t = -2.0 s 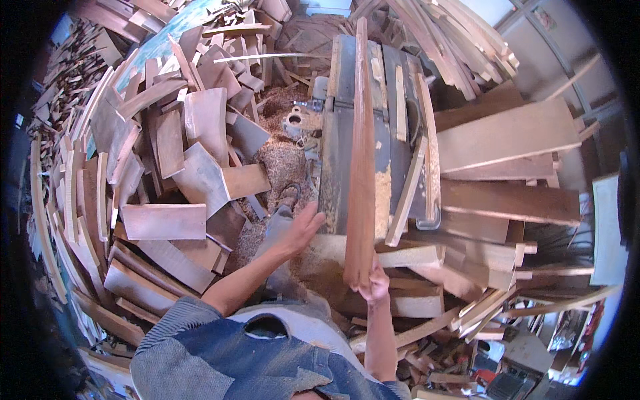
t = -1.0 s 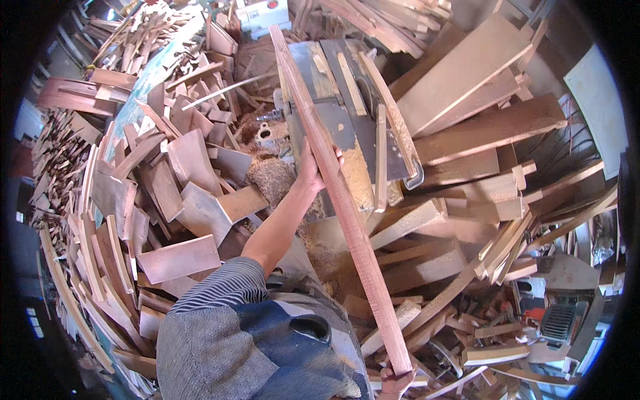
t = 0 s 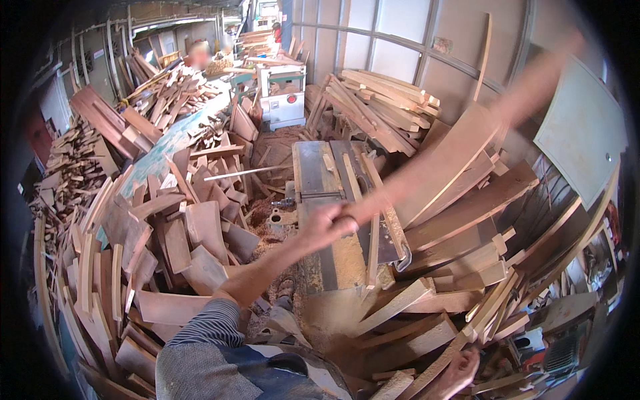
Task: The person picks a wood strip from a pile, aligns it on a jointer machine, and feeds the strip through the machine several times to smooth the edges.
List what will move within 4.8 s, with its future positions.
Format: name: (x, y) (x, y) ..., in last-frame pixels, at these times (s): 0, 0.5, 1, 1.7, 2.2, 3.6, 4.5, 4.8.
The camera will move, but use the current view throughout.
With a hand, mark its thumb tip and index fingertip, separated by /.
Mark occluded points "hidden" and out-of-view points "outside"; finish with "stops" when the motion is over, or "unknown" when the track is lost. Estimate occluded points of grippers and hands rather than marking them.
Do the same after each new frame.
long reddish-brown wood strip: (440, 160) (327, 283) (337, 293) (332, 296) (326, 286) (323, 297) (320, 244) (326, 274)
left hand: (355, 225)/(355, 214) (360, 341)/(371, 319) (340, 363)/(355, 349) (340, 272)/(328, 257) (331, 257)/(322, 244) (331, 274)/(323, 260) (322, 209)/(314, 198) (331, 247)/(321, 236)
right hand: (459, 355)/(474, 348) (407, 379)/(425, 363) (356, 399)/(365, 389) (344, 395)/(353, 389) (336, 390)/(349, 380) outside/(346, 395) (330, 333)/(343, 323) (341, 381)/(353, 371)

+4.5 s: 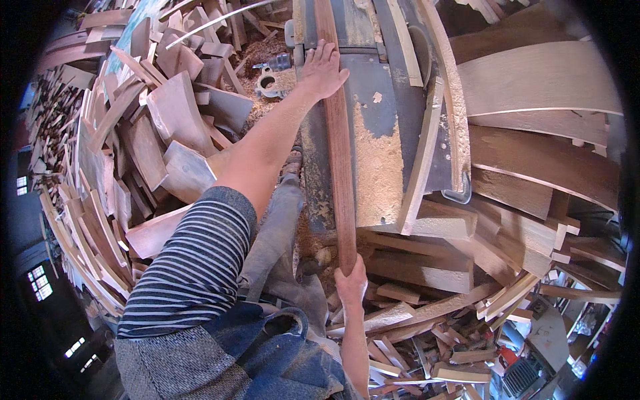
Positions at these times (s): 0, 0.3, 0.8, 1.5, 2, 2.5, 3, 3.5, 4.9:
long reddish-brown wood strip: (338, 135) (344, 185) (348, 208) (335, 117) (331, 109) (332, 94) (331, 90) (334, 84) (336, 84)
left hand: (345, 71)/(333, 50) (356, 147)/(341, 121) (360, 189)/(347, 166) (342, 59)/(330, 40) unknown
right hand: (339, 270)/(357, 255) (343, 315)/(358, 304) (347, 334)/(358, 324) (334, 254)/(349, 234) (330, 224)/(339, 205) (329, 197)/(336, 173) (324, 166)/(333, 144) (329, 125)/(336, 106) (331, 210)/(343, 188)

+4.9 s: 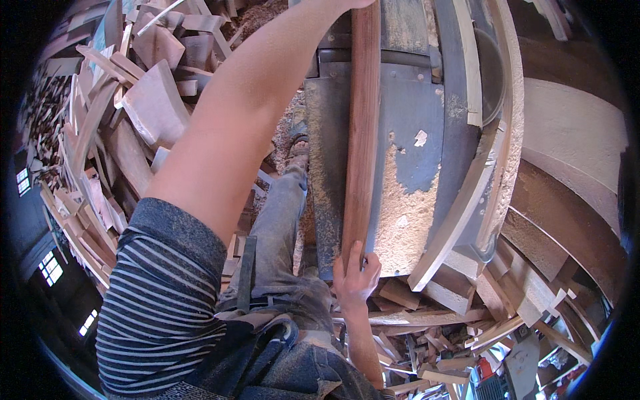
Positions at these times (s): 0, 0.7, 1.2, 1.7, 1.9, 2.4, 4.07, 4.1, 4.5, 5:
long reddish-brown wood strip: (363, 110) (374, 88) (369, 46) outside outside outside outside outside (342, 394) (365, 271)
left hand: outside (275, 104)/(258, 86) (279, 212)/(268, 199) unknown
right hand: (342, 259)/(359, 243) (359, 206)/(376, 182) (371, 124)/(388, 95) (379, 32)/(392, 8) outside (376, 1)/outside outside outside outside/(340, 388) (356, 354)/(367, 348)

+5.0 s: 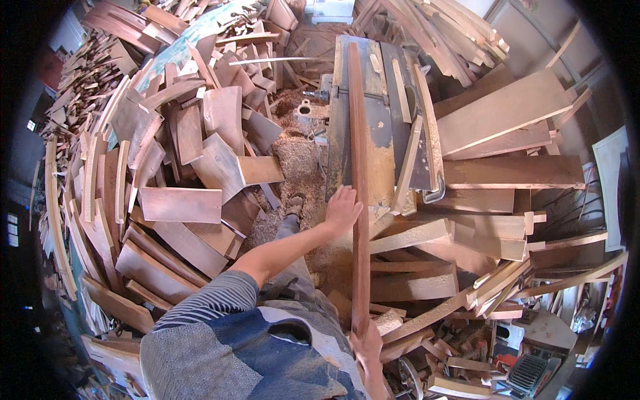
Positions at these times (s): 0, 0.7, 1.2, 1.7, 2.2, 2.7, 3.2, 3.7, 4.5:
long reddish-brown wood strip: (360, 185) (352, 202) (349, 174) (351, 156) (355, 145) (362, 129) (364, 109) (363, 89) (366, 62)
left hand: (361, 204)/(354, 191) (367, 216)/(361, 198) (362, 151)/(358, 138) (360, 124)/(360, 112) (364, 105)/(364, 95) (372, 83)/(369, 73) (290, 195)/(284, 187) (296, 198)/(289, 191) (289, 187)/(282, 180)
right hand: (352, 332)/(363, 325) (334, 370)/(345, 365) (335, 326)/(351, 315) (335, 292)/(346, 278) (343, 264)/(346, 250) (353, 226)/(358, 211) (359, 169)/(366, 155) (365, 124)/(370, 114) (370, 76)/(372, 69)

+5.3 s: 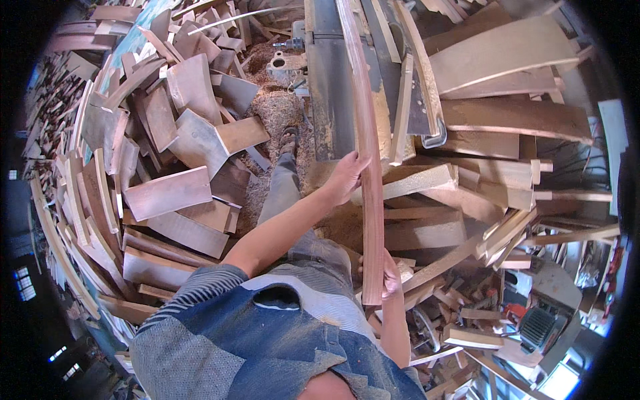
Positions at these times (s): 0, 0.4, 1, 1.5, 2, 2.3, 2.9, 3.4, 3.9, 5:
long reddish-brown wood strip: (368, 140) (368, 163) (343, 156) (350, 188) (338, 178) (333, 160) (331, 113) (333, 81) (333, 88) (328, 111)
left hand: (368, 153)/(373, 157) (374, 227)/(376, 231) (360, 130)/(347, 128) (352, 213)/(339, 206) (349, 112)/(337, 95) (341, 91)/(332, 76) (338, 50)/(327, 38) (338, 25)/(331, 15) (336, 30)/(327, 18) (332, 50)/(321, 39)
right hand: (386, 260)/(370, 246) (388, 253)/(358, 253) (344, 279)/(345, 265) (355, 321)/(364, 314) (339, 317)/(350, 309) (338, 304)/(352, 293) (340, 263)/(355, 250) (335, 225)/(351, 216) (340, 232)/(356, 221) (341, 262)/(355, 251)

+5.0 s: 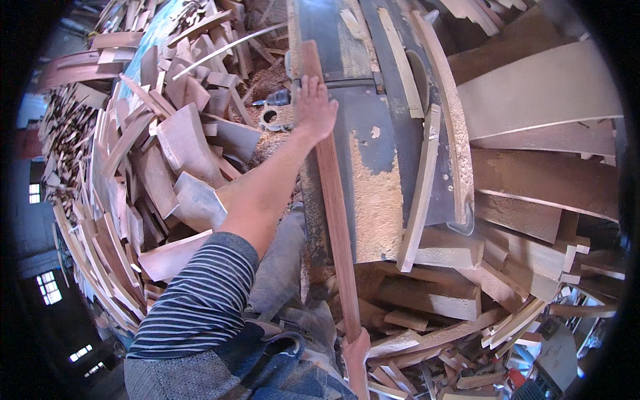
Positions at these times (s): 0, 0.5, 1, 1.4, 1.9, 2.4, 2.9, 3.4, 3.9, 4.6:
long reddish-brown wood strip: (332, 190) (326, 182) (325, 172) (326, 151) (326, 136) (327, 119) (332, 102) (330, 88) (327, 69) (336, 70)
pale wood stick: (424, 190) (424, 181) (444, 166) (441, 154) stops
left hand: (334, 100)/(319, 84) (327, 73)/(316, 59) (327, 61)/(316, 47) (327, 49)/(317, 35) (328, 37)/(318, 22) (329, 17)/(321, 7) (330, 6)/(326, 5) (308, 46)/(301, 30) (358, 161)/(351, 130) (349, 84)/(343, 70)
right hand: (345, 338)/(361, 328) (404, 246)/(424, 238) (447, 232)/(458, 227) (325, 239)/(339, 214) (325, 214)/(337, 190) (326, 181)/(337, 158) (326, 145)/(337, 121) (326, 104)/(336, 85) (324, 67)/(333, 53) (325, 30)/(334, 20)

